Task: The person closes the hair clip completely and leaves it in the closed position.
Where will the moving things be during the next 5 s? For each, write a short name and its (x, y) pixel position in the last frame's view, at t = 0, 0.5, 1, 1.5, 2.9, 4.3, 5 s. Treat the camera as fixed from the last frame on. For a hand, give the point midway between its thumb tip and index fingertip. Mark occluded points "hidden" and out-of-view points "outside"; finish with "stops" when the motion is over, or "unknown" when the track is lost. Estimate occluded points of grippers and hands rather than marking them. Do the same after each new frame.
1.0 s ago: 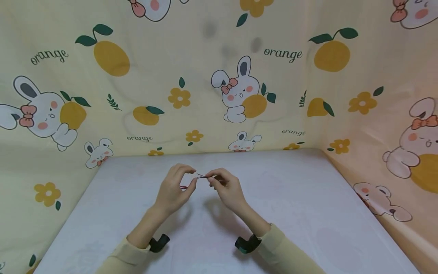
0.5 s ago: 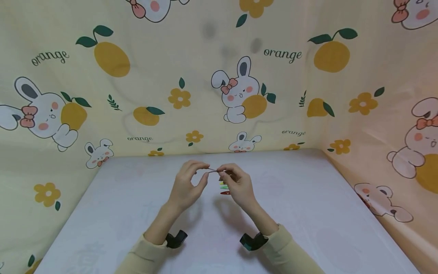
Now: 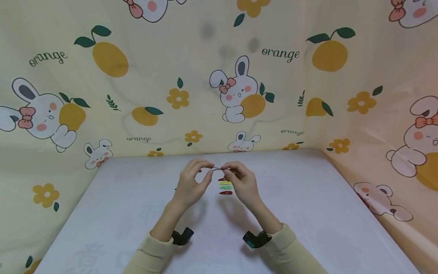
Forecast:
red snap hair clip: (218, 168) (218, 170) (217, 171) (217, 173) (218, 175) (224, 170) (229, 171)
left hand: (217, 169) (218, 172) (217, 173) (217, 174) (219, 176) (222, 172) (229, 173)

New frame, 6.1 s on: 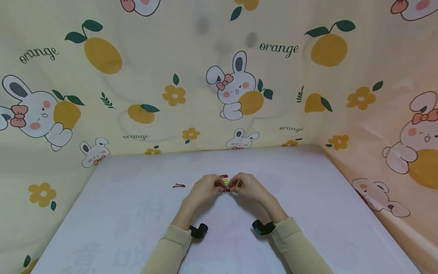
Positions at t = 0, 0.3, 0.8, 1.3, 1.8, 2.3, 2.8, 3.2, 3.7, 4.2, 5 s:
red snap hair clip: (227, 187) (227, 192) (226, 196) stops
left hand: (227, 189) (227, 193) (226, 196) (226, 196) (226, 197) (226, 196) (223, 187) (215, 178) (201, 171) (186, 172) (179, 185)
right hand: (234, 189) (234, 193) (233, 196) (233, 196) (233, 196) (232, 196) (229, 188) (226, 176) (218, 170) (206, 173) (191, 179)

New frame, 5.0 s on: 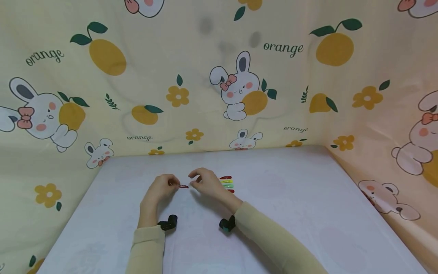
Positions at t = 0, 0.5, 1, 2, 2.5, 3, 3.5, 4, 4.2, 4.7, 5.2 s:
red snap hair clip: (182, 186) (183, 186) (182, 183) (186, 172) (194, 167) (207, 164) (218, 167) (225, 169) stops
left hand: (182, 186) (183, 187) (182, 185) (186, 173) (193, 166) (205, 162) (217, 168) (224, 171) stops
right hand: (194, 180) (190, 182) (190, 184) (194, 172) (202, 168) (213, 165) (225, 168) (231, 168) stops

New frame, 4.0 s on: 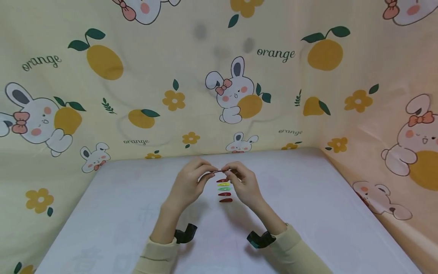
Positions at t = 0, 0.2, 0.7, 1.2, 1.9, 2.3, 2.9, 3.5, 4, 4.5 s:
red snap hair clip: (220, 170) (221, 170) (221, 171) (222, 172) (221, 172) (222, 172) (226, 171) (225, 172) (226, 170) (230, 175)
left hand: (219, 173) (220, 172) (220, 172) (219, 172) (219, 173) (220, 173) (224, 172) (225, 172) (225, 172) (229, 176)
right hand: (227, 171) (228, 171) (229, 172) (228, 173) (229, 173) (229, 173) (233, 171) (233, 170) (232, 172) (237, 177)

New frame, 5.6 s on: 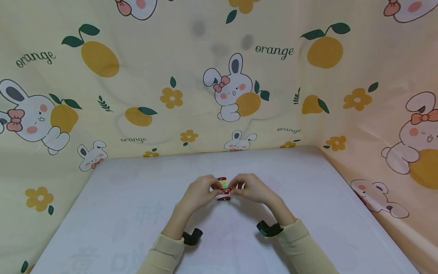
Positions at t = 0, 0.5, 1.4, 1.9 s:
red snap hair clip: (227, 190) (227, 197) (226, 203) (226, 203)
left hand: (226, 192) (225, 198) (225, 205) (224, 205)
right hand: (234, 190) (234, 198) (235, 204) (234, 204)

